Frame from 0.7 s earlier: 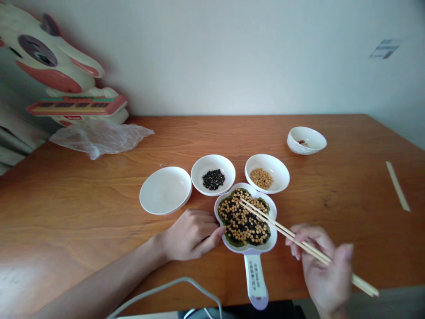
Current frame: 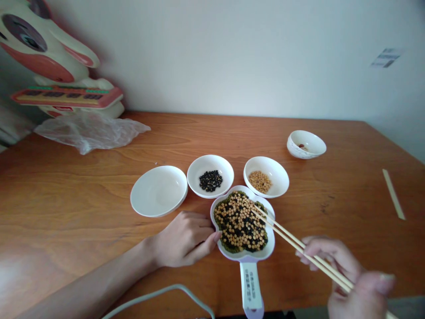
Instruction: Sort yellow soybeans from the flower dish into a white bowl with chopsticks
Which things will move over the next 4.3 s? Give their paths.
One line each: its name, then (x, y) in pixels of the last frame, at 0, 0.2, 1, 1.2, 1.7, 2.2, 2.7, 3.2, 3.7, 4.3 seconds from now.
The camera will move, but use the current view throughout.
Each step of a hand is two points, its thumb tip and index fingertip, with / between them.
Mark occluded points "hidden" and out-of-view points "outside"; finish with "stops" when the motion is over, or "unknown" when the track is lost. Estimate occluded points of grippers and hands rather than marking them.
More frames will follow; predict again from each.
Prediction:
pair of wooden chopsticks: (312, 257) (315, 261) (331, 271) (322, 271) (304, 254) (305, 245) (310, 249) (316, 252) (317, 246) (306, 251)
right hand: (395, 290)/(308, 259) (385, 281)/(308, 259) (365, 272)/(322, 266) (366, 285)/(315, 277) (358, 273)/(302, 254) (410, 289)/(309, 255) (305, 233)/(299, 249) (321, 231)/(291, 238) (348, 236)/(304, 239) (344, 243)/(286, 239)

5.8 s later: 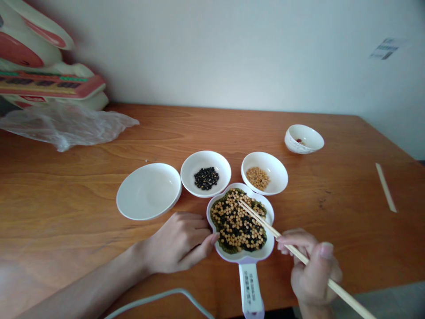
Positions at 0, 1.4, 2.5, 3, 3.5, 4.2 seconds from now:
pair of wooden chopsticks: (292, 249) (301, 238) (285, 229) (290, 216) (309, 228) (284, 232)
left hand: (214, 239)/(203, 252) (214, 236)/(201, 251) (230, 253)/(214, 227) (227, 253)/(217, 214) (216, 244)/(207, 212) (218, 248)/(208, 212)
right hand: (327, 249)/(281, 245) (332, 252)/(302, 242) (323, 258)/(287, 246) (305, 230)/(287, 221) (354, 220)/(306, 235) (308, 222)/(277, 235)

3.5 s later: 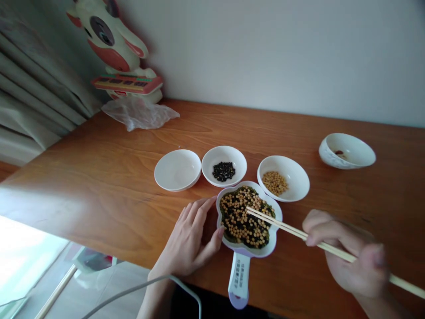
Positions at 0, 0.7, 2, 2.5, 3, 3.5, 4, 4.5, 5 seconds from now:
pair of wooden chopsticks: (315, 242) (287, 239) (277, 236) (284, 238) (288, 234) (279, 241) (276, 238) (274, 236) (272, 234)
right hand: (374, 248)/(311, 249) (316, 236)/(280, 240) (312, 239)/(277, 243) (299, 233)/(278, 243) (310, 221)/(284, 238) (293, 244)/(273, 246) (283, 240)/(270, 241) (282, 239)/(268, 238) (282, 241)/(266, 235)

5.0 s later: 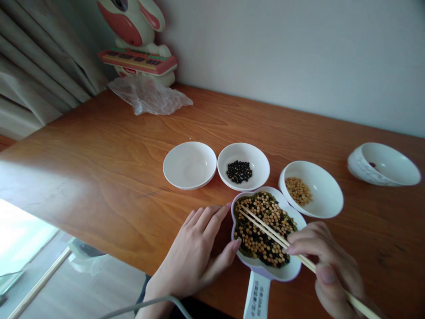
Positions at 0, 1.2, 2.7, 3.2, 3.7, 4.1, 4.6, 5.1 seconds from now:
pair of wooden chopsticks: (300, 256) (303, 260) (351, 223) (316, 221) (315, 219) (316, 216) (319, 224) (322, 229)
right hand: (316, 269)/(290, 255) (343, 286)/(290, 262) (375, 193)/(311, 227) (318, 197)/(283, 228) (323, 196)/(284, 225) (313, 188)/(284, 226) (310, 198)/(282, 228) (309, 201)/(282, 232)

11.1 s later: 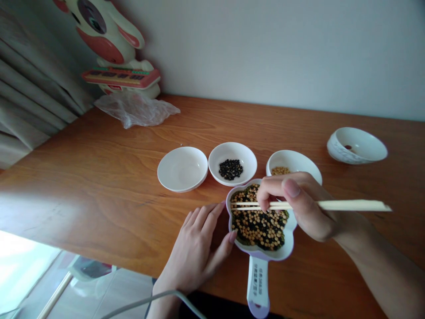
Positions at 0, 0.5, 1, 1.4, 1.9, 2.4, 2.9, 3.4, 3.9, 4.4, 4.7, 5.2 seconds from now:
pair of wooden chopsticks: (297, 205) (302, 204) (361, 158) (355, 175) (323, 191) (325, 185) (324, 192) (344, 194) (353, 189) (351, 197) (351, 193) (335, 191)
right hand: (283, 187)/(271, 216) (288, 182)/(272, 215) outside/(364, 159) outside/(357, 181) (299, 168)/(288, 202) (307, 161)/(299, 200) (292, 176)/(295, 202) (303, 178)/(308, 207) (307, 176)/(313, 210) (300, 183)/(305, 217) (301, 179)/(304, 213) (296, 172)/(298, 207)

